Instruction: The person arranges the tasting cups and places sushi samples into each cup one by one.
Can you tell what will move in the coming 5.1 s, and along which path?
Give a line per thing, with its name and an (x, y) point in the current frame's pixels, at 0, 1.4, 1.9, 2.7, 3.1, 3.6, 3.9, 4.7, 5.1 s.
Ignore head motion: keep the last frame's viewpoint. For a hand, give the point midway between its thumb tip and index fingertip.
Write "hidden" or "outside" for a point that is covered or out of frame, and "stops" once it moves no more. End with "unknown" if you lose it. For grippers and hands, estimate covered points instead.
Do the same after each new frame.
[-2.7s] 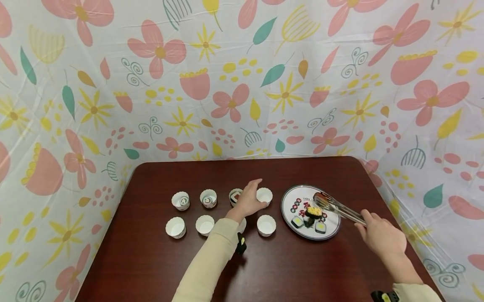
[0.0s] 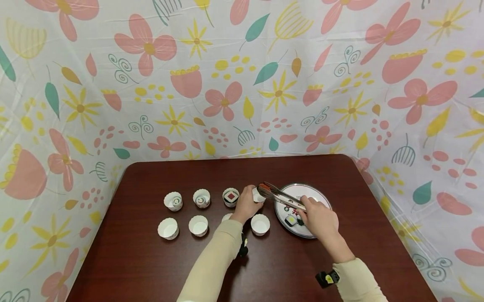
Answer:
metal tongs: (284, 197) (281, 200) (289, 199) (307, 203) (316, 211) (326, 215) (329, 217) stops
right hand: (308, 208) (305, 209) (313, 209) (332, 214) (342, 220) (352, 228) (353, 228) (352, 231) (353, 232)

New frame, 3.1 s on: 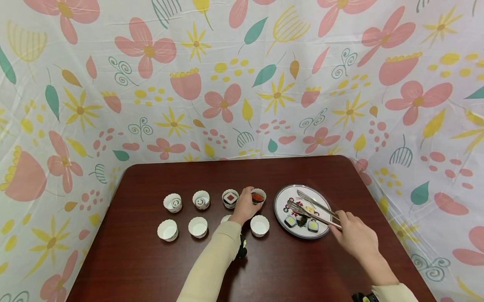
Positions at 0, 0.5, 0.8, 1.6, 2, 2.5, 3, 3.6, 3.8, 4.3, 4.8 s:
metal tongs: (315, 211) (325, 216) (328, 217) (326, 219) (326, 220) (326, 219) (327, 220) (327, 217) (327, 216) (323, 213) (322, 212)
right hand: (341, 221) (350, 228) (352, 228) (351, 232) (352, 232) (351, 231) (351, 232) (351, 230) (350, 228) (347, 225) (346, 223)

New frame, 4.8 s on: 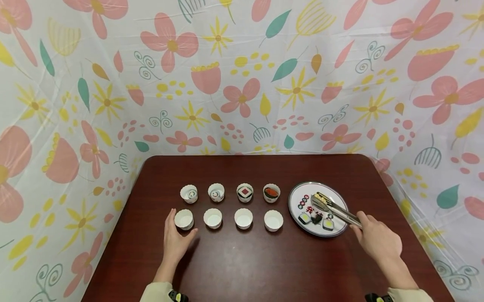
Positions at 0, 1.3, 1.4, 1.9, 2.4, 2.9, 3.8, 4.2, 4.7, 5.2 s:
metal tongs: (339, 211) (322, 203) (319, 201) (299, 195) (278, 193) (260, 193) (234, 198) (219, 203) (205, 212) (200, 213)
yellow corn gunkan sushi: (320, 200) (304, 193) (300, 192) (281, 187) (259, 186) (243, 188) (216, 195) (202, 201) (189, 211) (185, 213)
right hand: (363, 224) (347, 215) (344, 214) (324, 206) (302, 201) (284, 197) (258, 203) (244, 207) (230, 214) (225, 215)

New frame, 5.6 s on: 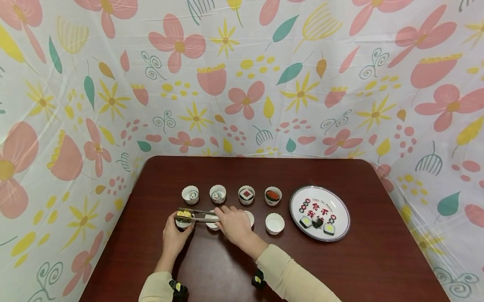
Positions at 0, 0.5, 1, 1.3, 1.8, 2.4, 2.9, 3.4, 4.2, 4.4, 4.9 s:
metal tongs: (200, 216) (199, 216) (202, 217) (212, 216) (239, 210) (271, 207) (301, 210) (320, 219) (329, 228) stops
right hand: (225, 218) (224, 218) (228, 220) (238, 219) (262, 216) (295, 218) (327, 224) (345, 232) (353, 241) stops

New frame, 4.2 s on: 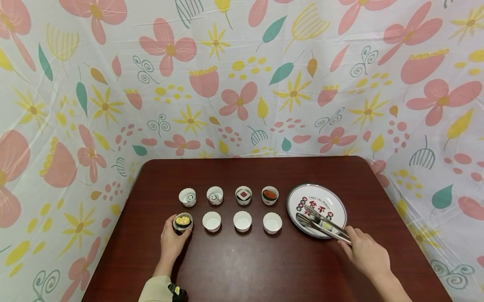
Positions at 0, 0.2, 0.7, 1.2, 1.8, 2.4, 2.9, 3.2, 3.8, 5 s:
metal tongs: (325, 225) (325, 225) (326, 223) (323, 219) (322, 216) (322, 216) (322, 214) (322, 214) (321, 213) (312, 206)
maki roll with green filling: (304, 220) (304, 220) (306, 218) (305, 214) (304, 209) (304, 208) (304, 207) (303, 206) (302, 204) (294, 199)
right hand: (350, 237) (351, 237) (352, 235) (349, 230) (348, 226) (348, 226) (348, 226) (348, 225) (347, 224) (337, 218)

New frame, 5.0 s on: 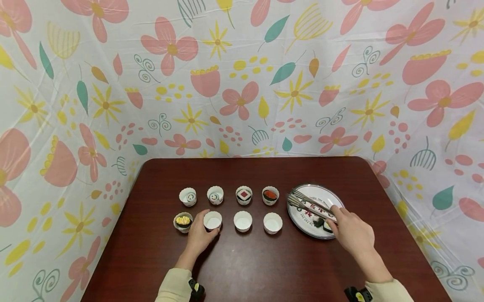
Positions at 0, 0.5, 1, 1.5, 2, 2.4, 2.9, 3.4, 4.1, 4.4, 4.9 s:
metal tongs: (313, 206) (298, 203) (278, 202) (259, 206) (240, 208) (232, 213) (229, 217) (229, 218) (239, 216) (252, 217) (274, 215)
maki roll with green filling: (295, 199) (281, 197) (261, 197) (242, 201) (223, 206) (215, 212) (212, 217) (213, 222) stops
right hand: (338, 218) (324, 213) (304, 212) (284, 212) (267, 214) (258, 218) (255, 219) (255, 221) (265, 223) (276, 224) (298, 225)

